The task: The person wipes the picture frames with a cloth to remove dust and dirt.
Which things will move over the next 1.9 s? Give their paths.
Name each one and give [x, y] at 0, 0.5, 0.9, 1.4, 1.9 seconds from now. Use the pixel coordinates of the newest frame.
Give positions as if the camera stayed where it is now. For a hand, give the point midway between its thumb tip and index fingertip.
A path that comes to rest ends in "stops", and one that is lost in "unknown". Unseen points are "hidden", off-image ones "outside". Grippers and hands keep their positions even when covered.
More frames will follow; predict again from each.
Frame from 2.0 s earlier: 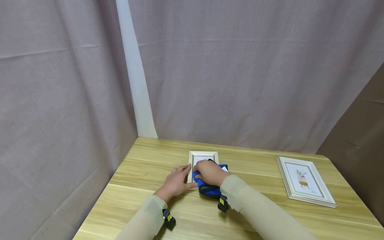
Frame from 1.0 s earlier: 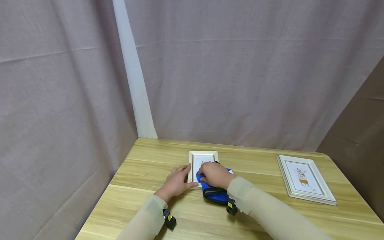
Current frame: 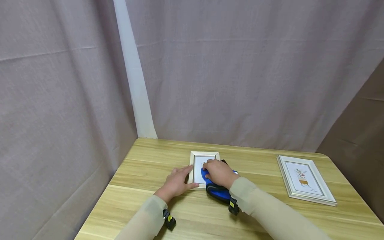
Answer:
blue cloth with black trim: [220, 183] [218, 179] [216, 175] stops
right hand: [211, 173] [210, 166] [209, 163] [210, 160] [213, 158]

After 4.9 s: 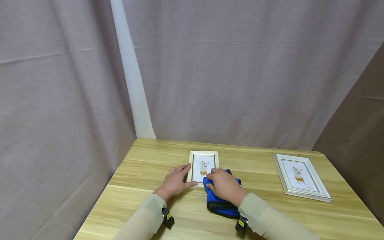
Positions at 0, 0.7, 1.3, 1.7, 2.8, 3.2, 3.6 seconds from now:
blue cloth with black trim: [223, 196] [230, 198] [234, 202] [232, 209] [228, 211] stops
right hand: [213, 182] [221, 183] [225, 186] [222, 191] [226, 181] [230, 168] unknown

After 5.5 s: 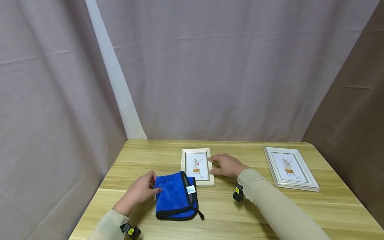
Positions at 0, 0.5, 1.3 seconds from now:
left hand: [166, 185] [193, 187] [192, 176]

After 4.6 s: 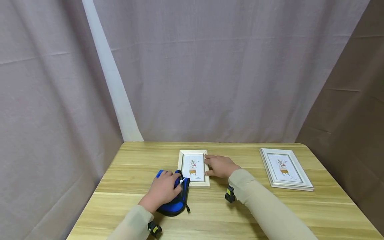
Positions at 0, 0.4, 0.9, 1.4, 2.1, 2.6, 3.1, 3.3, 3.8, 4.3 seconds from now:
blue cloth with black trim: [170, 193] [171, 199] [169, 199] [169, 200] [179, 202] [186, 203] [193, 204] [193, 203] [192, 205] [193, 210]
left hand: [187, 179] [186, 185] [187, 184] [188, 185] [201, 189] [208, 190] [215, 188] [211, 188] [211, 197] [214, 203]

